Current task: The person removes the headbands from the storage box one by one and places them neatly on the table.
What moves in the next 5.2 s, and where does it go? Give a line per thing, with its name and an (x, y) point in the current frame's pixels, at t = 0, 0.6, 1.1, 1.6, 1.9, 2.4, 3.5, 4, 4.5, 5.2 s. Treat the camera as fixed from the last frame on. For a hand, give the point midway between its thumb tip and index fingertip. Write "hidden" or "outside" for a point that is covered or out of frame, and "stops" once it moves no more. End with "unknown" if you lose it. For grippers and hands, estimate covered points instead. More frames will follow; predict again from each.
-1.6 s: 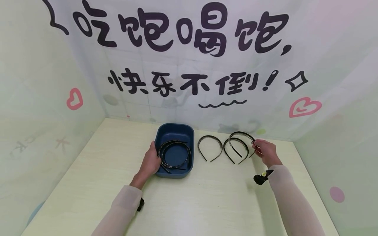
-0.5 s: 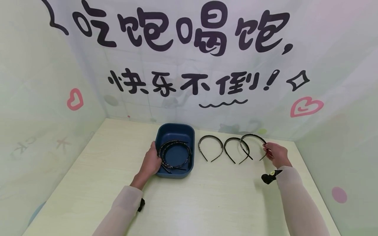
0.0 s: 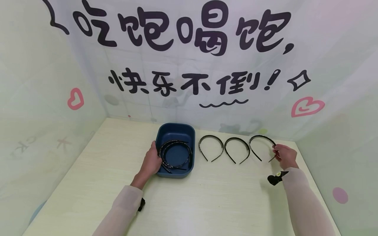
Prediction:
right hand: (268, 146) (269, 148) (269, 147) (270, 147) (271, 143) (258, 137) (221, 131) (206, 132) (192, 133) (175, 139)

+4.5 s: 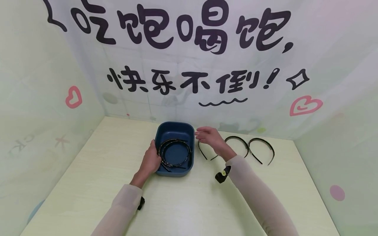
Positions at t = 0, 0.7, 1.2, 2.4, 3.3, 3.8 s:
black toothed headband: (175, 154) (175, 154) (174, 154) (173, 155) (177, 149) (187, 149)
right hand: (192, 132) (174, 137) (170, 141) (174, 142) (182, 137) (194, 139)

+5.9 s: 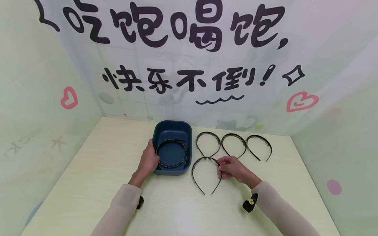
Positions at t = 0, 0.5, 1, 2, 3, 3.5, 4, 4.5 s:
right hand: (212, 165) (212, 166) (214, 165) (192, 141) (164, 138) (164, 142) (164, 141) (168, 142)

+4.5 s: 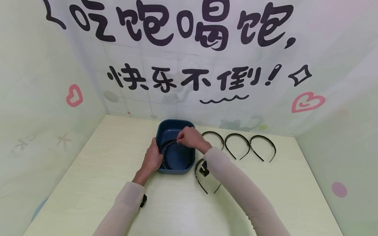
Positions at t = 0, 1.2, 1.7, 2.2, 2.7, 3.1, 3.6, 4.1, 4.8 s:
black toothed headband: (178, 154) (190, 148) (198, 149) (207, 153) (218, 159) (225, 163) (232, 169) (240, 173) (241, 175)
right hand: (172, 141) (197, 140) (206, 144) (215, 149) (225, 155) (232, 161) (238, 168) (247, 172) (248, 174)

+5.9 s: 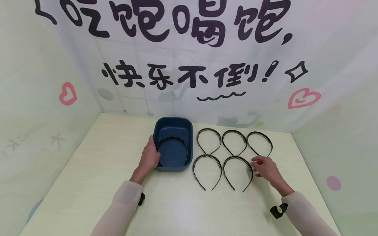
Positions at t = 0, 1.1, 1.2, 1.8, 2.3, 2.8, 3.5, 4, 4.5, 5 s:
black toothed headband: (172, 152) (172, 152) (172, 152) (172, 152) (172, 152) (172, 151) (170, 149) (169, 148) (170, 147) (177, 145)
right hand: (245, 162) (201, 141) (197, 140) (175, 137) (170, 140) (168, 140) (173, 137) (172, 138) (175, 137) (185, 136)

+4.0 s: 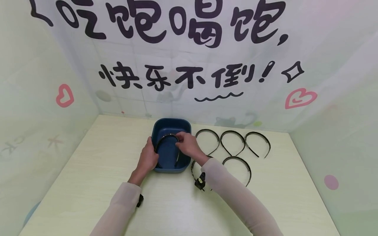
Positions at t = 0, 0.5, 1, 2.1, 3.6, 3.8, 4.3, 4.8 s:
black toothed headband: (168, 149) (169, 148) (175, 146) (211, 147) (239, 158) (242, 160) (250, 163) (258, 167)
right hand: (170, 139) (173, 138) (183, 136) (221, 141) (246, 153) (249, 155) (257, 158) (265, 163)

